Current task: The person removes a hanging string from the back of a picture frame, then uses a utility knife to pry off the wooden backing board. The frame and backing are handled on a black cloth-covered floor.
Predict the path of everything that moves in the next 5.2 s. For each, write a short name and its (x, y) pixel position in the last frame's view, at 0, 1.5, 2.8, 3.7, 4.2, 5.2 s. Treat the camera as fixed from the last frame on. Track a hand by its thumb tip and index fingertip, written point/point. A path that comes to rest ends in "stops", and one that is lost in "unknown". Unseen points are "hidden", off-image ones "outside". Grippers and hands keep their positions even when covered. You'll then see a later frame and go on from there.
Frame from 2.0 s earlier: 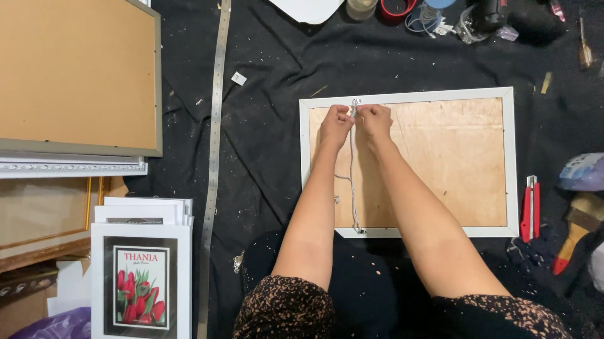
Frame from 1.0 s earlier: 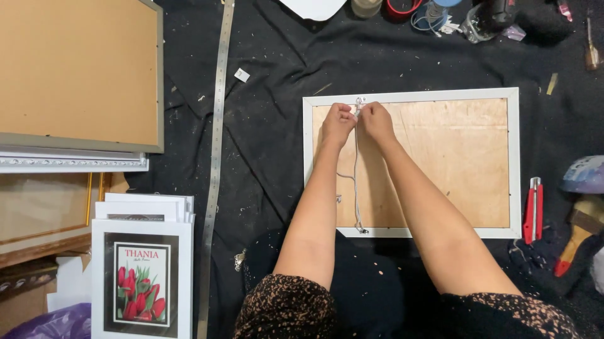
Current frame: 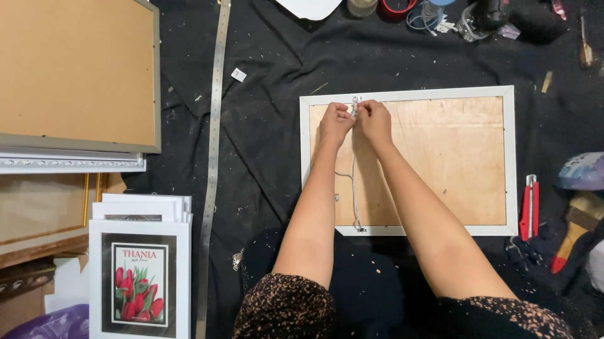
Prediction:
right hand: (358, 107)/(359, 106) (354, 111)/(358, 112) (404, 110)/(397, 111) (364, 112)/(366, 113) (361, 107)/(363, 109) (358, 116)/(361, 113)

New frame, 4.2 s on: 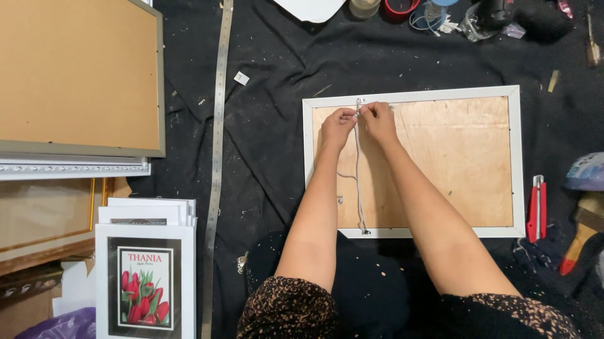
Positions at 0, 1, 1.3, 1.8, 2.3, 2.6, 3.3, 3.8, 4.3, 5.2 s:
right hand: (361, 108)/(362, 110) (358, 117)/(361, 114) (357, 116)/(359, 114) (365, 113)/(364, 113) (365, 106)/(364, 109) (366, 104)/(365, 109) (415, 99)/(406, 106) (355, 115)/(359, 114) (357, 112)/(359, 112) (389, 105)/(380, 119)

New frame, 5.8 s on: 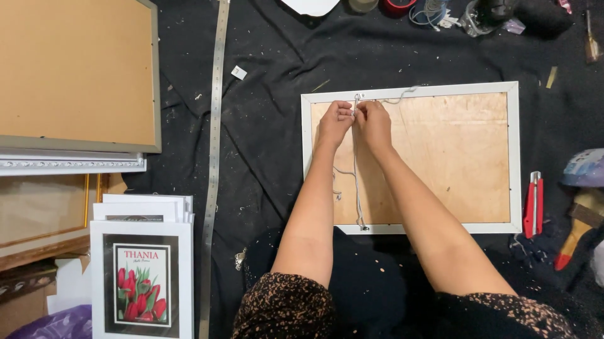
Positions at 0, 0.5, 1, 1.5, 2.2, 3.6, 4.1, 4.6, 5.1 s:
right hand: (356, 111)/(358, 107) (358, 108)/(352, 112) (407, 90)/(387, 106) (354, 115)/(355, 113) (354, 113)/(360, 112) (357, 110)/(358, 109) (359, 106)/(359, 110) (438, 86)/(424, 106) (354, 114)/(356, 112)

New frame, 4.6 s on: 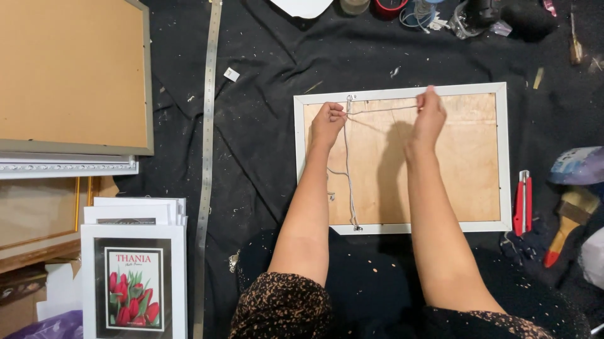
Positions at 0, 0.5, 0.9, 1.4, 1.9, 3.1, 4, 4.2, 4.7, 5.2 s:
white hanging string: (346, 151) (349, 154) (349, 155) (349, 155) (348, 156) (344, 154) (368, 149) (368, 149) (350, 156) (406, 179)
left hand: (344, 121)/(341, 110) (346, 121)/(343, 110) (346, 122)/(344, 112) (346, 122)/(342, 109) (345, 121)/(343, 109) (342, 121)/(339, 110) (363, 107)/(356, 110) (351, 101)/(350, 107) (322, 152)/(317, 136) (355, 196)/(360, 196)
right hand: (431, 88)/(418, 108) (349, 116)/(351, 114) (353, 112)/(350, 112) (352, 113)/(353, 114) (359, 118)/(353, 119) (405, 147)/(400, 140) (367, 118)/(364, 121) (373, 117)/(370, 119) (357, 157)/(355, 157) (468, 164)/(465, 163)

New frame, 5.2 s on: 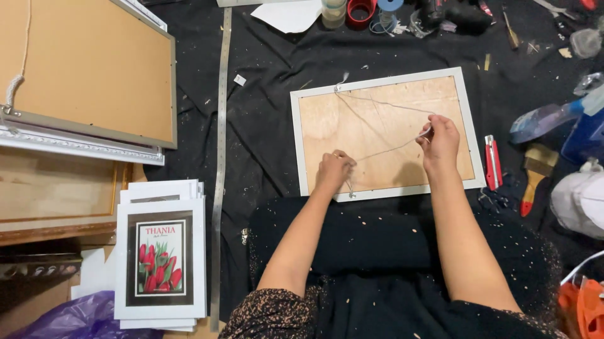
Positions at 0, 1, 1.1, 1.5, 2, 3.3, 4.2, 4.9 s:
white hanging string: (392, 148) (308, 150) (322, 141) (341, 158) (248, 91) (252, 133) stops
left hand: (350, 167)/(354, 167) (271, 114)/(272, 108) (302, 140)/(301, 122) (343, 166)/(348, 160) (248, 102)/(250, 110) (310, 166)/(292, 159) (385, 232)/(384, 205) (386, 205)/(383, 177)
right hand: (433, 117)/(432, 116) (337, 183)/(334, 190) (343, 161)/(342, 167) (343, 162)/(338, 157) (431, 159)/(432, 154) (464, 184)/(481, 184) (453, 189)/(453, 182) (489, 174)/(500, 168)

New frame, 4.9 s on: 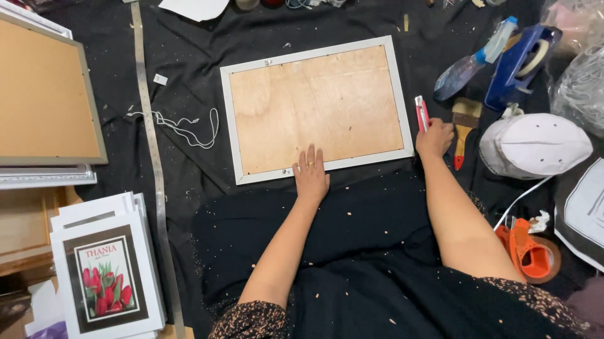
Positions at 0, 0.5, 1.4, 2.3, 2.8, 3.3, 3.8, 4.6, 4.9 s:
white picture frame with wooden backing: (316, 109) (312, 111) (308, 108) (306, 98) (306, 101) (304, 102) (303, 107) stops
left hand: (327, 177)/(319, 150) (316, 159)/(302, 141) (346, 162)/(352, 155) (365, 156)/(367, 133) (366, 154)/(365, 130) (363, 158)/(365, 136) (362, 156)/(363, 146) (361, 157)/(363, 148) (361, 158)/(362, 152)
right hand: (423, 130)/(432, 123) (410, 134)/(410, 130) (398, 128)/(408, 138) (403, 108)/(392, 121) (400, 109)/(394, 120) (396, 112)/(391, 122) (390, 130)/(396, 122) (387, 149)/(408, 141) (387, 138)/(400, 141)

